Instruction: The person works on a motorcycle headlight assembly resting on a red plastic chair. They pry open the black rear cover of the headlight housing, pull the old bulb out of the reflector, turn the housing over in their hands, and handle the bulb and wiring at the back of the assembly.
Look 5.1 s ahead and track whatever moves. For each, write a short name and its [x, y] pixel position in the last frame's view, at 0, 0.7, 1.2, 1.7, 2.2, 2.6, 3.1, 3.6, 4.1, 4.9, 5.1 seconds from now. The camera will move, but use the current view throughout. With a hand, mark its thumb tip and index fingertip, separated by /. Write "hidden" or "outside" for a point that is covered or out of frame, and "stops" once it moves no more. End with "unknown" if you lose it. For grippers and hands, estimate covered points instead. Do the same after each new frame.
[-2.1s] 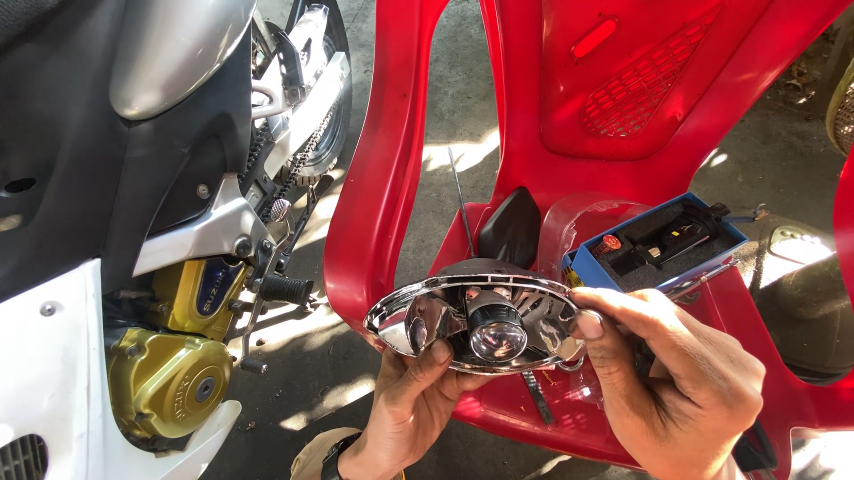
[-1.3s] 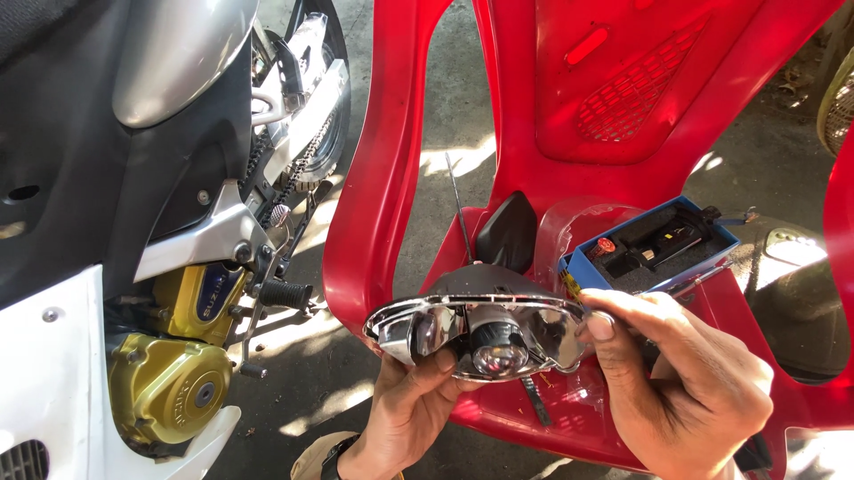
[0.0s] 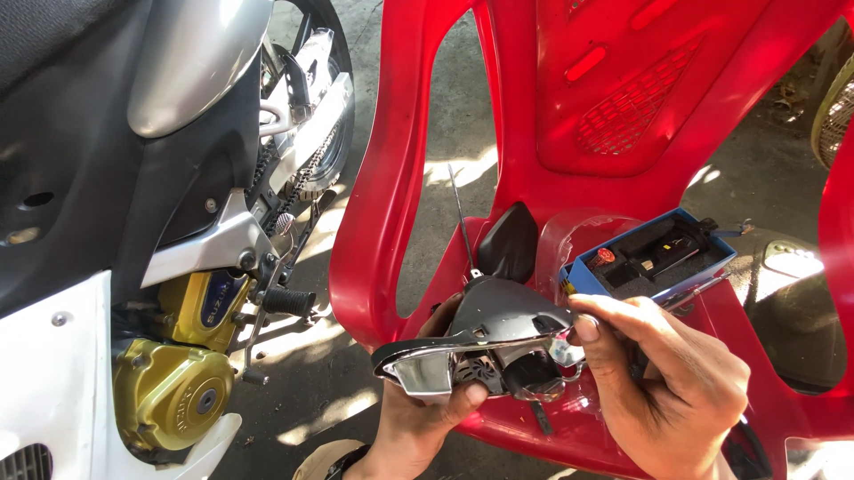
black headlight housing with chrome reflector: [486, 336] [487, 339] [487, 340] [480, 332] [482, 334] [482, 333] [483, 330] [502, 314] [489, 331] [475, 316] [476, 319]
black and silver LED projector bulb: [527, 368] [535, 359] [536, 359] [526, 349] [528, 349] [529, 351] [529, 334] [548, 308] [534, 333] [519, 324] [522, 325]
left hand: [480, 386]/[453, 303] [491, 397]/[464, 301] [492, 402]/[462, 304] [483, 383]/[452, 296] [488, 383]/[452, 305] [483, 383]/[458, 302] [491, 404]/[451, 298] [453, 395]/[456, 308] [436, 337]/[472, 321] [463, 328]/[490, 303] [467, 337]/[455, 286]
right hand: [581, 314]/[591, 291] [574, 309]/[582, 285] [572, 307]/[580, 287] [506, 389]/[531, 284] [518, 385]/[529, 285] [515, 389]/[528, 285] [517, 374]/[524, 275] [542, 348]/[551, 244] [539, 369]/[520, 288] [590, 307]/[602, 260] [614, 281]/[608, 265]

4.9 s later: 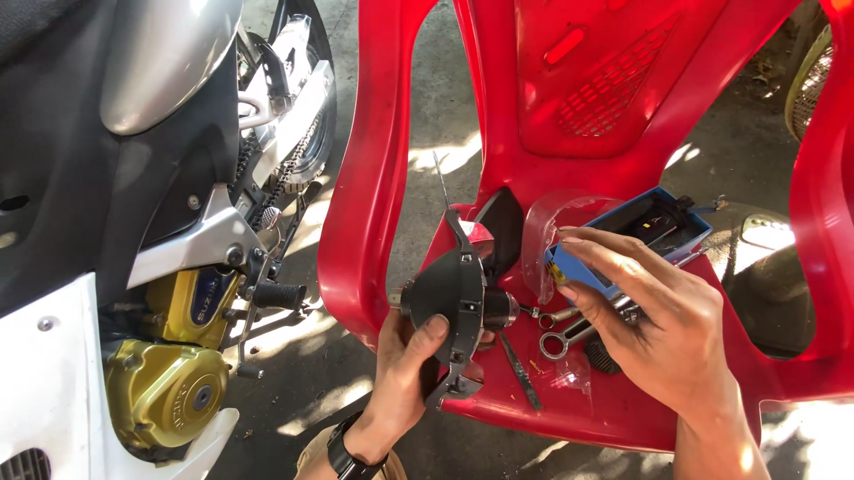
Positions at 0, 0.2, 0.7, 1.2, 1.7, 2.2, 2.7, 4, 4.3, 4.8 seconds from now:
black headlight housing with chrome reflector: [451, 304] [453, 307] [457, 309] [460, 312] [481, 322] [504, 335] [465, 289] [506, 333] [511, 336] [514, 339]
black and silver LED projector bulb: [494, 309] [498, 310] [502, 314] [508, 319] [423, 324] [455, 359] [437, 337] [525, 363] [527, 372] [529, 383]
left hand: [437, 316]/[467, 290] [442, 325]/[432, 276] [447, 332]/[432, 278] [457, 339]/[440, 277] [477, 370]/[453, 282] [518, 413]/[472, 301] [494, 354]/[423, 279] [494, 383]/[429, 287] [495, 384]/[435, 290] [493, 387]/[437, 293]
right hand: [560, 289]/[569, 241] [582, 262]/[576, 246] [571, 267]/[577, 248] [567, 265]/[575, 251] [558, 270]/[564, 255] [559, 273]/[561, 257] [517, 315]/[500, 269] [541, 282]/[496, 289] [546, 290]/[496, 294] [551, 301]/[498, 296]

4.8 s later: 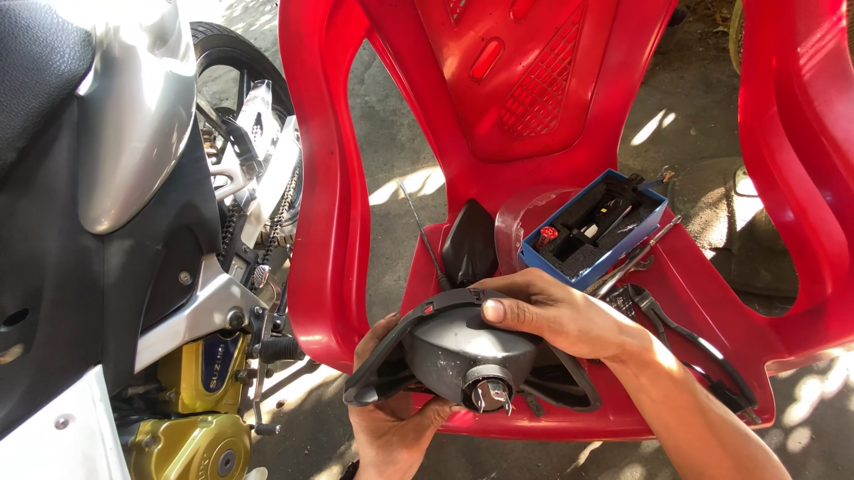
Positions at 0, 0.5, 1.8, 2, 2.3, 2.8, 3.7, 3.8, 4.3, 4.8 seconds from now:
left hand: [461, 401]/[396, 319] [457, 422]/[349, 327] [457, 405]/[441, 331] [458, 406]/[441, 332] [457, 406]/[441, 332] [459, 407]/[441, 332] [459, 401]/[438, 324] stops
right hand: [485, 310]/[451, 311] [497, 309]/[468, 301] [477, 319]/[457, 306] [476, 319]/[456, 306] [476, 319]/[458, 306] [474, 320]/[456, 307] [475, 314]/[464, 305] [473, 311]/[462, 308] stops

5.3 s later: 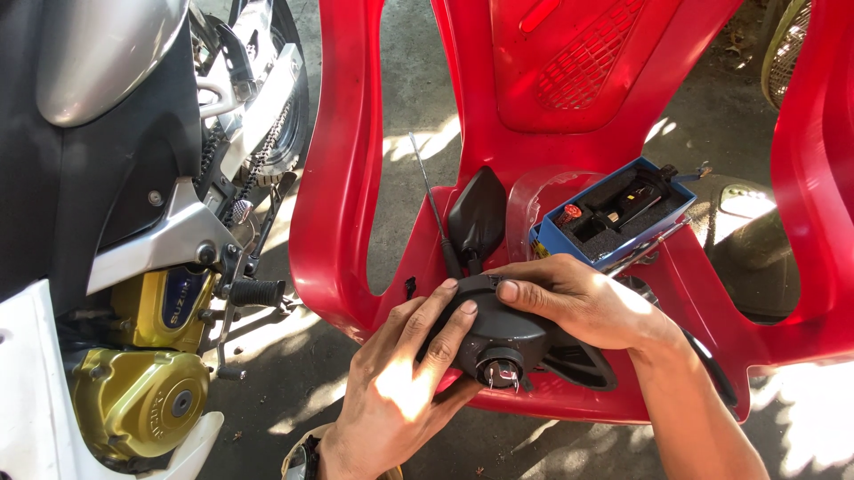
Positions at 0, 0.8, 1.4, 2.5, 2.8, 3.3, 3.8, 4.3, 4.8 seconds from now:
black headlight housing with chrome reflector: [496, 329] [496, 331] [497, 331] [485, 332] [424, 355] [416, 367] [436, 342] [433, 350] [430, 351]
black and silver LED projector bulb: [500, 372] [500, 373] [501, 374] [422, 360] [486, 347] [476, 376] [483, 369] [473, 384] [466, 390]
left hand: [481, 389]/[471, 301] [480, 388]/[470, 302] [479, 391]/[471, 302] [468, 374]/[435, 298] [443, 407]/[408, 290] [424, 374]/[413, 272] [421, 364]/[409, 267] [427, 359]/[430, 279] [428, 366]/[432, 280]
right hand: [501, 290]/[477, 294] [502, 292]/[478, 296] [503, 291]/[476, 295] [564, 261]/[518, 260] [545, 329]/[538, 231] [478, 412]/[461, 286] [482, 404]/[491, 289] [496, 415]/[480, 312] [485, 424]/[471, 316]

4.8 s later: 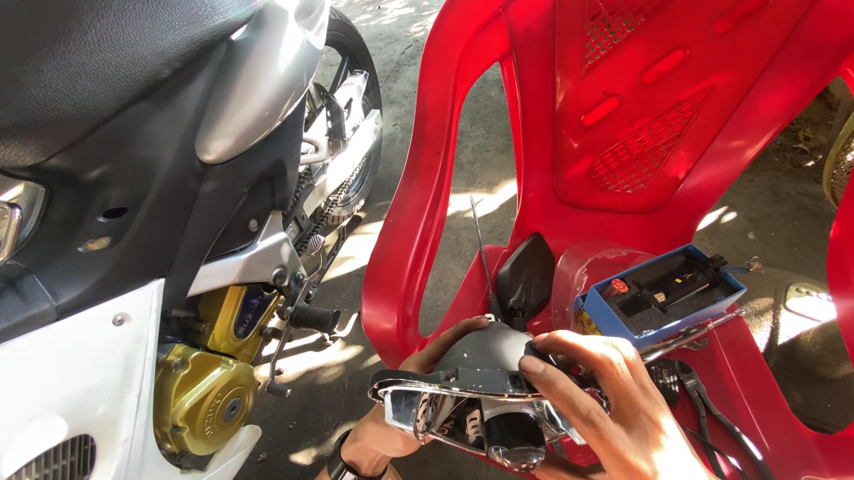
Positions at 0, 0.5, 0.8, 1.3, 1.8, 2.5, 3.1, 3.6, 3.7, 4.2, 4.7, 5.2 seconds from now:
black headlight housing with chrome reflector: [480, 388] [480, 388] [481, 389] [480, 387] [485, 381] [482, 379] [482, 380] [481, 381] [481, 381] [482, 380] [476, 419] [486, 357]
black and silver LED projector bulb: [511, 431] [511, 429] [510, 428] [510, 426] [507, 412] [506, 398] [506, 398] [504, 399] [504, 399] [500, 393] [514, 443] [523, 372]
left hand: [475, 402]/[483, 323] [471, 393]/[483, 322] [477, 397]/[483, 323] [476, 408]/[483, 323] [455, 424]/[460, 388] [456, 431]/[460, 398] [456, 430]/[459, 379] [461, 431]/[463, 379] [461, 432]/[464, 379] [458, 431]/[466, 380] [412, 329]/[495, 353] [467, 356]/[489, 346]
right hand: [527, 466]/[528, 360] [528, 465]/[529, 358] [528, 468]/[528, 356] [527, 462]/[529, 357] [514, 451]/[559, 328] [514, 457]/[553, 318] [511, 460]/[553, 317] [510, 460]/[554, 321] [510, 460]/[554, 319] [505, 462]/[554, 315] [527, 471]/[522, 357] [502, 419]/[511, 331]

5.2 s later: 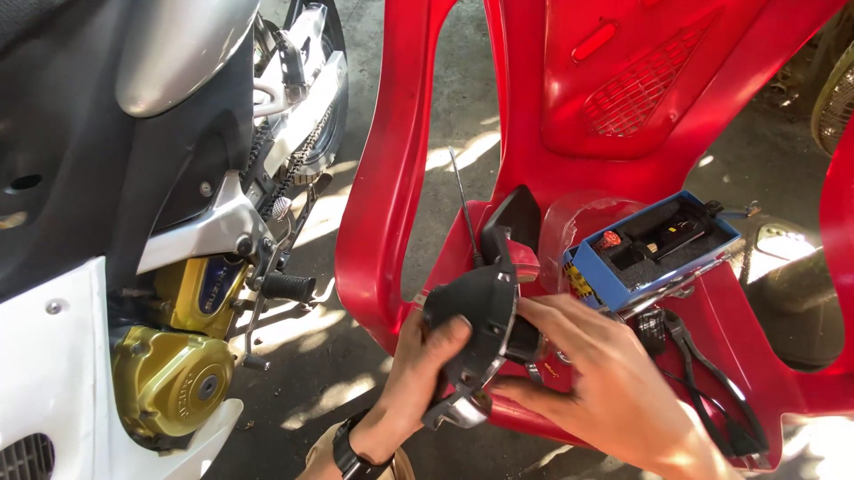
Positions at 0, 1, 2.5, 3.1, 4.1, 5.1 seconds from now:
black headlight housing with chrome reflector: [480, 327] [512, 326] [430, 315] [438, 324] [435, 333] [468, 363]
black and silver LED projector bulb: [522, 340] [460, 329] [587, 316] [586, 323] [613, 328] [659, 300]
left hand: [461, 327]/[481, 312] [509, 369]/[485, 280] [376, 333]/[420, 297] [375, 324]/[410, 300] [363, 314]/[416, 301] [385, 330]/[466, 326]
right hand: [501, 391]/[509, 299] [510, 367]/[515, 344] [570, 337]/[595, 271] [579, 349]/[593, 278] [613, 382]/[596, 300] [635, 345]/[651, 269]

